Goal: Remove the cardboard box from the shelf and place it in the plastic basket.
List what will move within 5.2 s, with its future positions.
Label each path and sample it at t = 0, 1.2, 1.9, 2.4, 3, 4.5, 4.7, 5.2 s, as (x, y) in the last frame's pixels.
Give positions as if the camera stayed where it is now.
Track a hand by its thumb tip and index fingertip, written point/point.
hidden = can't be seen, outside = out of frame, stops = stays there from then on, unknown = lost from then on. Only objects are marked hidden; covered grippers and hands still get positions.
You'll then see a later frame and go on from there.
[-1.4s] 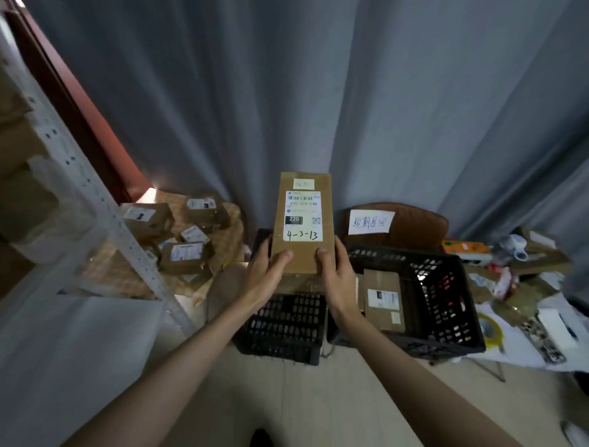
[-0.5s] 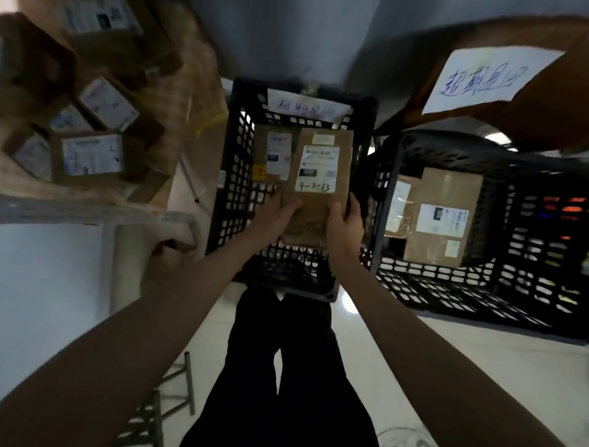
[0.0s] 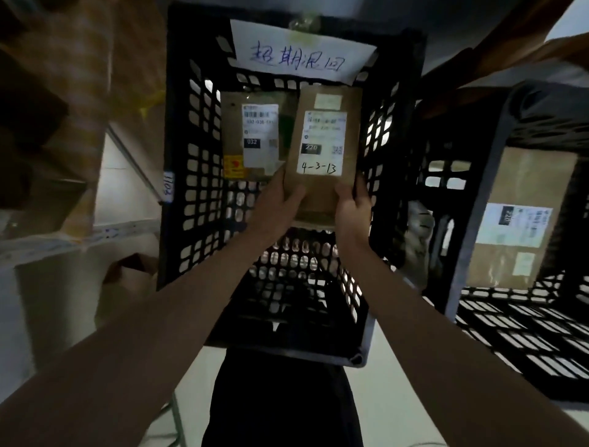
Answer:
narrow cardboard box marked 4-3-13: (322, 149) (322, 169) stops
left hand: (305, 182)/(296, 162) outside unknown
right hand: (340, 183)/(352, 168) outside unknown

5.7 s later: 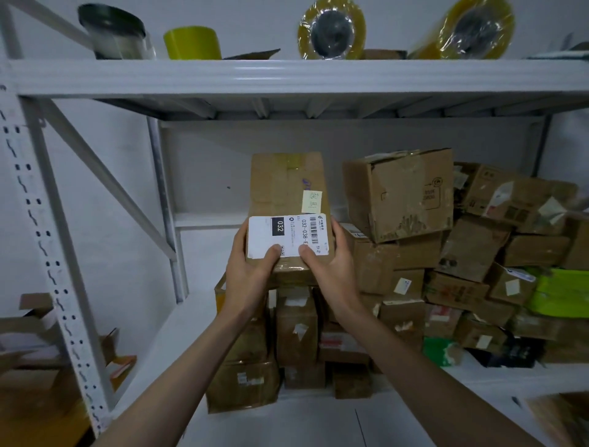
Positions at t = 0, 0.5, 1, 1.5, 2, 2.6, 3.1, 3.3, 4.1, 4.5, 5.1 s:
long cardboard box with sideways 032 label: (288, 214) (305, 286) outside outside outside outside outside outside outside outside outside
left hand: (277, 245)/(251, 218) (293, 318)/(261, 279) (528, 435)/(495, 375) outside outside outside outside outside outside outside outside
right hand: (301, 249)/(327, 217) (322, 325)/(361, 279) outside outside outside outside outside outside outside outside outside

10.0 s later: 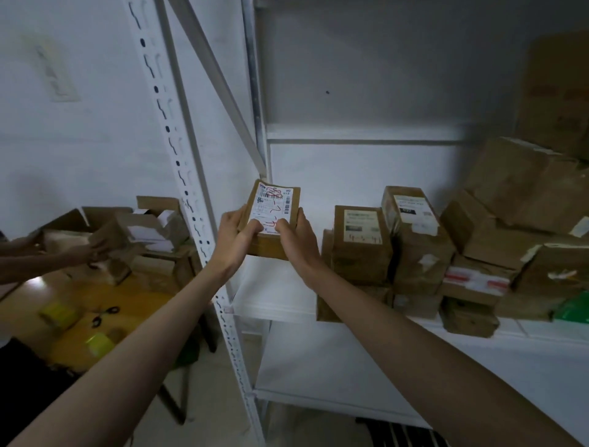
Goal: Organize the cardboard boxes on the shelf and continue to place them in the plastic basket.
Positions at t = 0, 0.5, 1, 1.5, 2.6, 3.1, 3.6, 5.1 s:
small cardboard box with orange tape and red-scribbled label: (271, 217) (265, 251) (266, 251) (267, 249) (265, 253) (265, 253) (265, 253) hidden
cardboard box marked 4-3-41 in red: (361, 241) (361, 241) (361, 241) (361, 241) (361, 241) (349, 233) (349, 196) outside
left hand: (262, 220)/(263, 209) (260, 250)/(253, 246) (258, 252)/(256, 243) (262, 232)/(253, 218) (349, 227)/(337, 221) (339, 230)/(337, 235) (334, 203)/(335, 199) outside
right hand: (275, 220)/(278, 210) (272, 252)/(275, 247) (268, 253)/(281, 245) (273, 231)/(280, 223) (369, 229)/(373, 231) (361, 230)/(364, 222) (363, 207)/(363, 198) outside

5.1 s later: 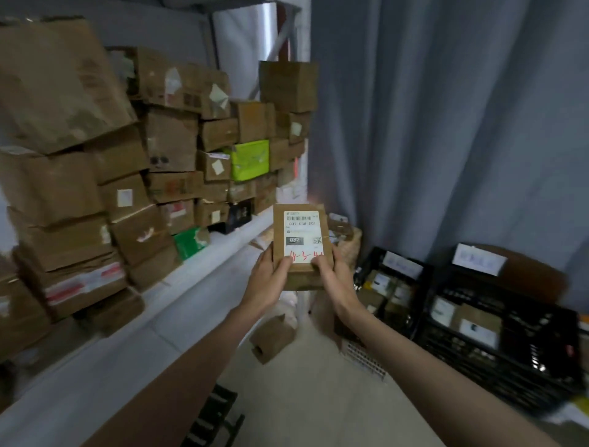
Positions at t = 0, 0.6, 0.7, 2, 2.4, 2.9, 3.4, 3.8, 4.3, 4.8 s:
cardboard box marked 4-3-41 in red: (302, 241) (407, 254) (409, 252) (395, 276) (392, 275) (359, 231) (323, 194) (288, 201) (212, 238) outside
left hand: (290, 255)/(286, 240) (398, 256)/(393, 250) (400, 253)/(395, 248) (390, 270)/(390, 272) (386, 275)/(389, 269) (356, 233)/(356, 225) (321, 200)/(316, 191) (294, 203)/(274, 200) (228, 244)/(195, 248) (22, 322)/outside
right hand: (315, 256)/(319, 240) (420, 260)/(423, 255) (419, 257)/(423, 253) (402, 275)/(401, 277) (397, 275)/(400, 277) (364, 237)/(365, 231) (330, 203)/(334, 193) (298, 210)/(297, 198) (231, 244)/(220, 228) (42, 318)/(26, 290)

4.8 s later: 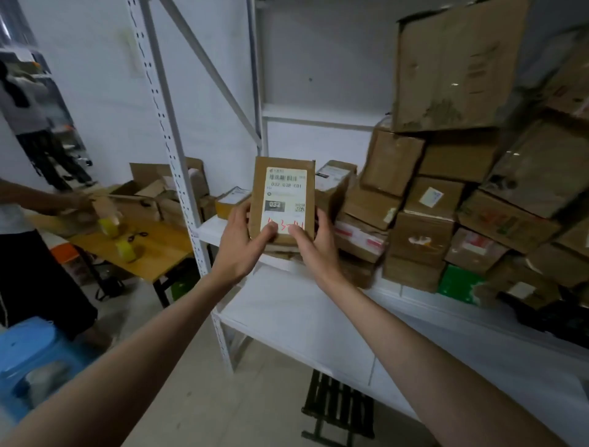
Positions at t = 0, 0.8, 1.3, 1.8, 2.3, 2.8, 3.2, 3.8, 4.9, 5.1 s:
cardboard box marked 4-3-41 in red: (283, 201) (212, 213) (226, 205) (224, 211) (224, 211) (224, 211) (224, 211) hidden hidden hidden
wide cardboard box wrapped in glossy tape: (275, 218) (275, 218) (275, 218) (274, 217) (271, 213) (247, 155) (259, 170) (440, 301) outside outside
left hand: (275, 220)/(257, 199) (202, 207)/(196, 208) (218, 202)/(217, 194) (266, 201)/(260, 202) (263, 202)/(261, 205) (233, 157)/(232, 153) (233, 178)/(235, 166) (395, 297)/(406, 277) outside outside
right hand: (291, 228)/(304, 209) (208, 209)/(222, 216) (223, 201)/(241, 197) (272, 207)/(287, 200) (280, 207)/(304, 199) (254, 168)/(282, 150) (266, 197)/(293, 176) (427, 336)/(499, 344) unknown

